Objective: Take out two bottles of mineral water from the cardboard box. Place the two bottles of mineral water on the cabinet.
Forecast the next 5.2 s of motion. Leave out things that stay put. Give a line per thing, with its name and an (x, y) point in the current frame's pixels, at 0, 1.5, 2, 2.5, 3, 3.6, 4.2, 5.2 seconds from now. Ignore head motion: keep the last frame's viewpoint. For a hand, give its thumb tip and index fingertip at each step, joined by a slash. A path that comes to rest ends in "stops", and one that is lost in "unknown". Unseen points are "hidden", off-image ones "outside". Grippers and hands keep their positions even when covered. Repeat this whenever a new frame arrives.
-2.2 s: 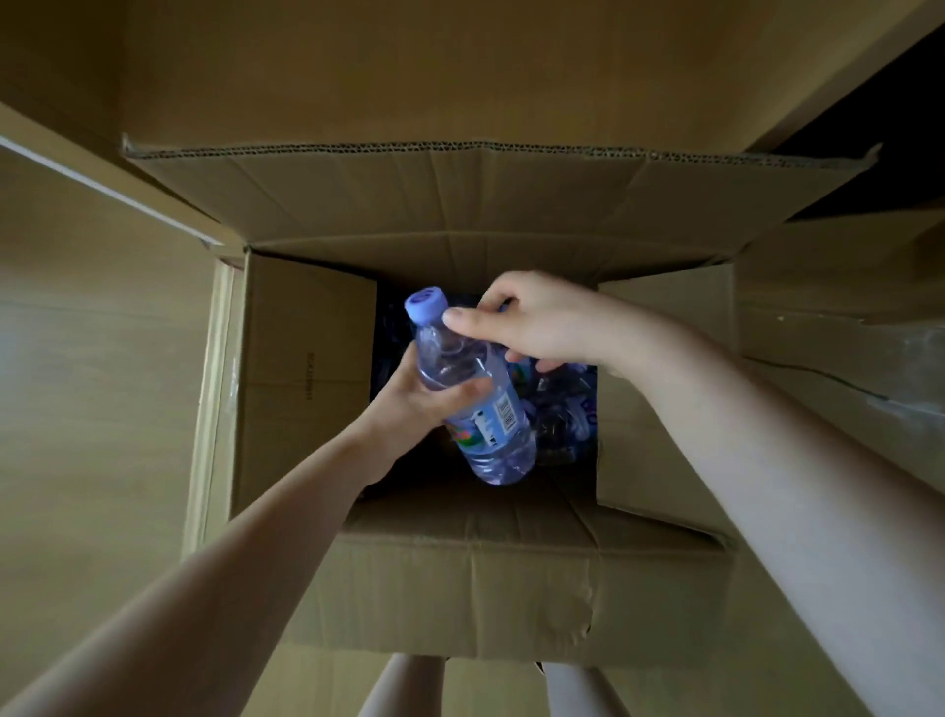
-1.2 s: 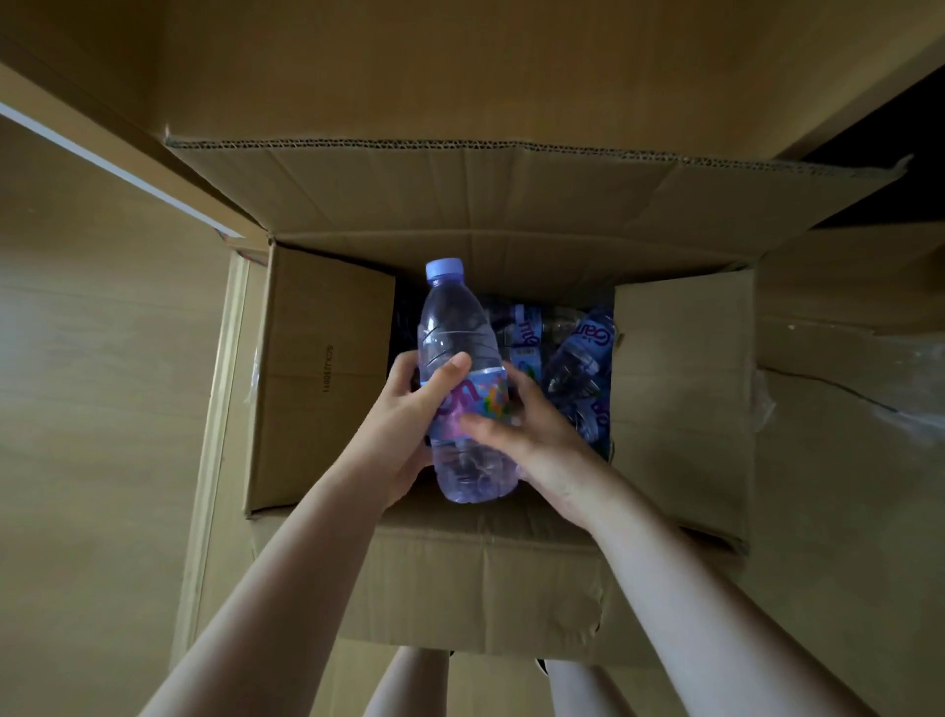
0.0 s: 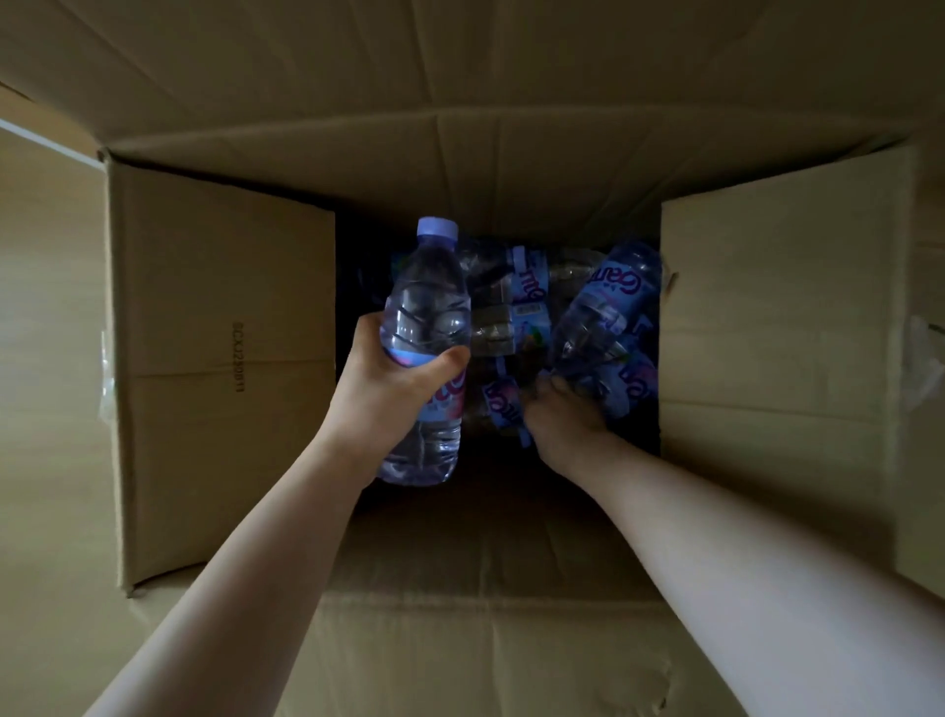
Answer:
clear water bottle with blue cap: (425, 358) (263, 446) hidden hidden hidden hidden hidden hidden
clear water bottle with blue cap: (579, 399) (511, 401) hidden hidden hidden hidden hidden hidden
left hand: (463, 343)/(418, 313) (307, 402)/(280, 404) unknown
right hand: (544, 428)/(521, 387) (450, 409)/(479, 402) unknown

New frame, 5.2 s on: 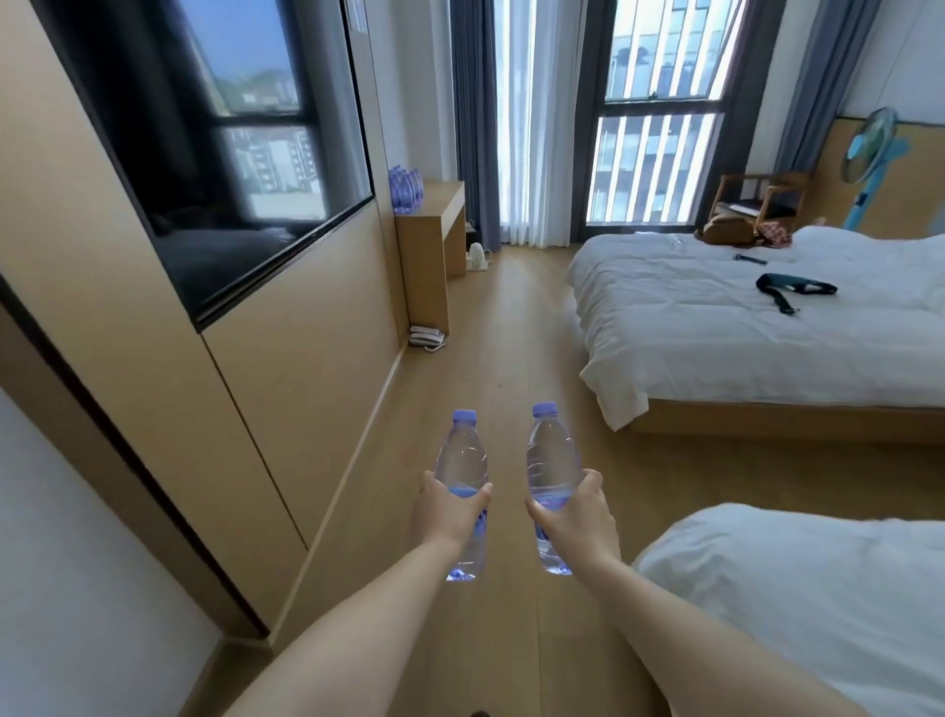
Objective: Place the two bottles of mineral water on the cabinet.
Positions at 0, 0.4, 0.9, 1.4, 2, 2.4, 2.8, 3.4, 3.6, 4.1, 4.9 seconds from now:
clear water bottle with blue cap: (462, 497) (469, 345) (488, 272) (474, 227) (492, 206) (489, 187) (484, 185) (467, 179) (456, 176) (429, 180) (415, 181)
clear water bottle with blue cap: (554, 489) (530, 344) (524, 266) (514, 228) (520, 205) (516, 186) (504, 183) (482, 175) (470, 173) (437, 178) (417, 182)
left hand: (493, 482)/(450, 482) (487, 338)/(458, 342) (502, 267)/(480, 272) (484, 223)/(469, 229) (500, 203)/(488, 206) (496, 184)/(484, 188) (490, 183)/(481, 186) (471, 177)/(464, 180) (458, 174)/(452, 177) (432, 178)/(422, 181) (419, 183)/(409, 179)
right hand: (519, 495)/(568, 485) (506, 344)/(541, 343) (511, 266)/(532, 265) (505, 228)/(520, 228) (512, 206)/(525, 206) (509, 187)/(520, 186) (499, 183)/(507, 182) (477, 176)/(485, 176) (467, 175)/(472, 172) (438, 178)/(437, 177) (421, 185)/(418, 184)

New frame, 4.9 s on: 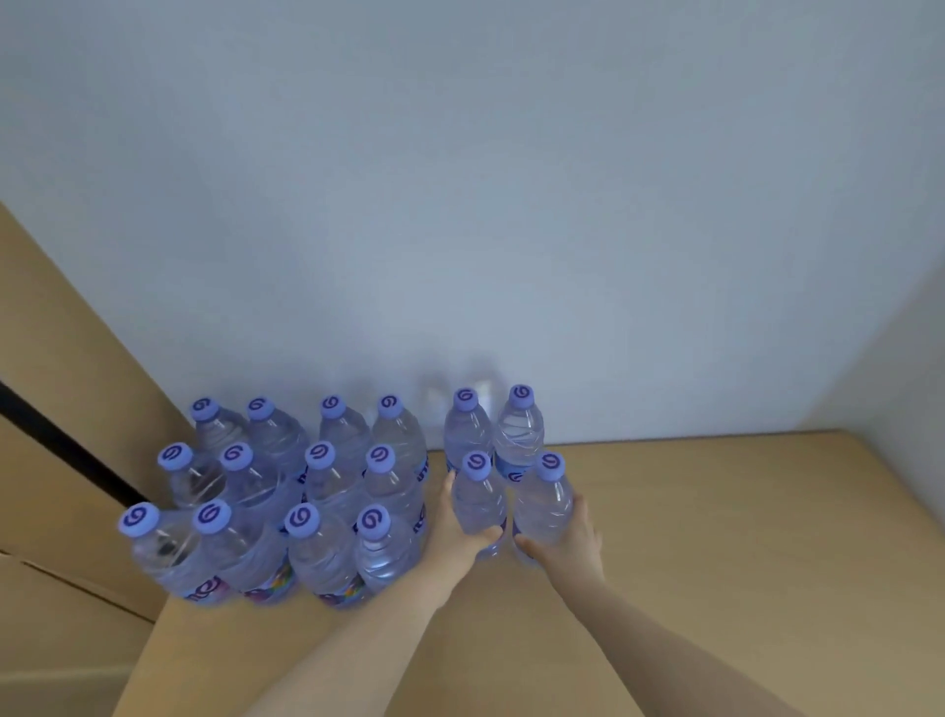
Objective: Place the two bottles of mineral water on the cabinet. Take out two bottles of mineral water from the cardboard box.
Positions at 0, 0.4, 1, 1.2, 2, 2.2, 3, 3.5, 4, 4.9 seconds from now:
clear water bottle with blue cap: (542, 507) (532, 496) (525, 496) (527, 496) (527, 498) (527, 498) hidden hidden hidden hidden
left hand: (501, 529)/(482, 473) (495, 522)/(479, 466) (487, 522)/(457, 485) (488, 523)/(460, 489) (445, 606)/(459, 597) (387, 687)/(405, 671) outside outside outside outside
right hand: (514, 539)/(550, 508) (505, 528)/(536, 492) (503, 520)/(528, 503) (505, 521)/(530, 504) (519, 593)/(515, 585) (481, 645)/(477, 640) outside outside outside outside

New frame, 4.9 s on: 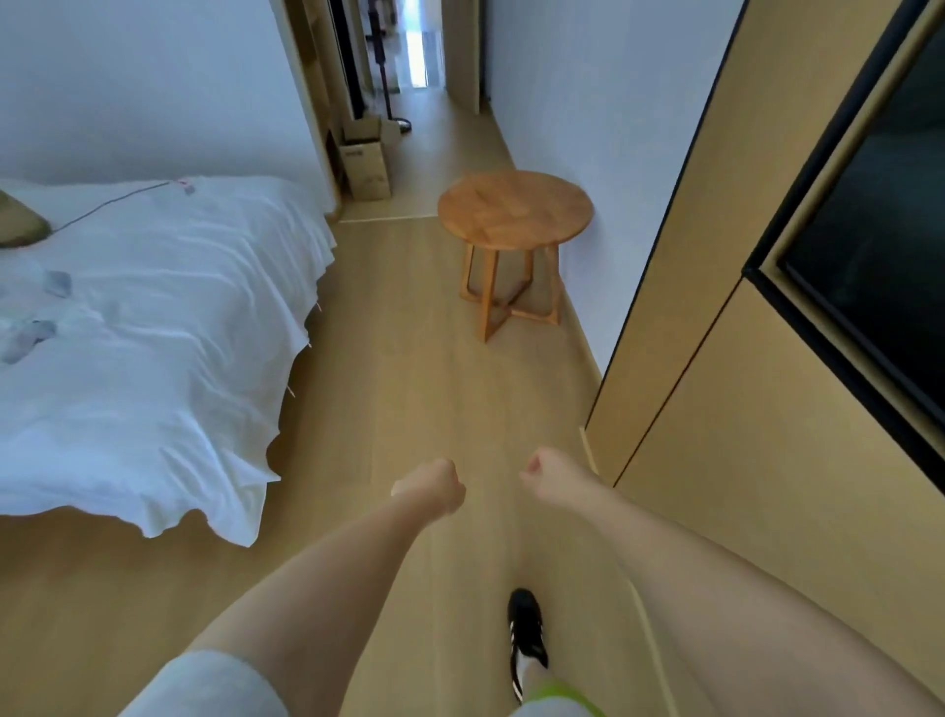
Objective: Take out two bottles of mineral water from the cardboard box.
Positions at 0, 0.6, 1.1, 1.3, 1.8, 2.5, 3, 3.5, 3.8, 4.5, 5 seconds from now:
left hand: (451, 478)/(448, 479) (430, 280)/(428, 291) (406, 190)/(407, 200) (398, 173)/(399, 182) (378, 133)/(379, 140) (366, 91)/(370, 99) unknown
right hand: (517, 473)/(529, 473) (470, 273)/(477, 278) (438, 186)/(445, 194) (432, 166)/(437, 173) (407, 127)/(412, 135) (394, 90)/(399, 98) unknown

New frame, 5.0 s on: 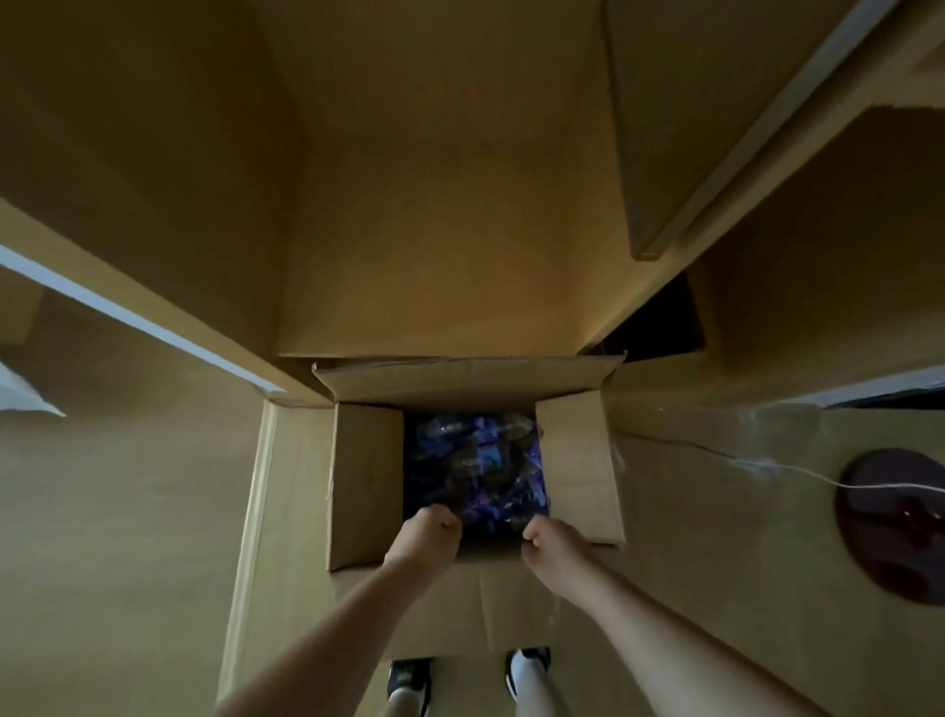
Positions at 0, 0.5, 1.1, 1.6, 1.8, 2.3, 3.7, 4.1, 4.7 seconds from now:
clear water bottle with blue cap: hidden (483, 495) (486, 498) (465, 488) (457, 486) (437, 474) (444, 471) (440, 478) (448, 486)
left hand: (450, 524)/(462, 541) (463, 503)/(472, 506) (465, 506)/(473, 505) (475, 487)/(458, 475) (469, 475)/(459, 471) (446, 457)/(431, 464) (463, 474)/(441, 462) (458, 476)/(435, 466) (467, 483)/(441, 472)
right hand: (522, 541)/(522, 545) (493, 523)/(493, 491) (496, 502)/(487, 495) (450, 453)/(460, 451) (448, 436)/(448, 434) (422, 510)/(428, 484) (466, 506)/(459, 484) (471, 507)/(464, 486) (483, 534)/(488, 508)

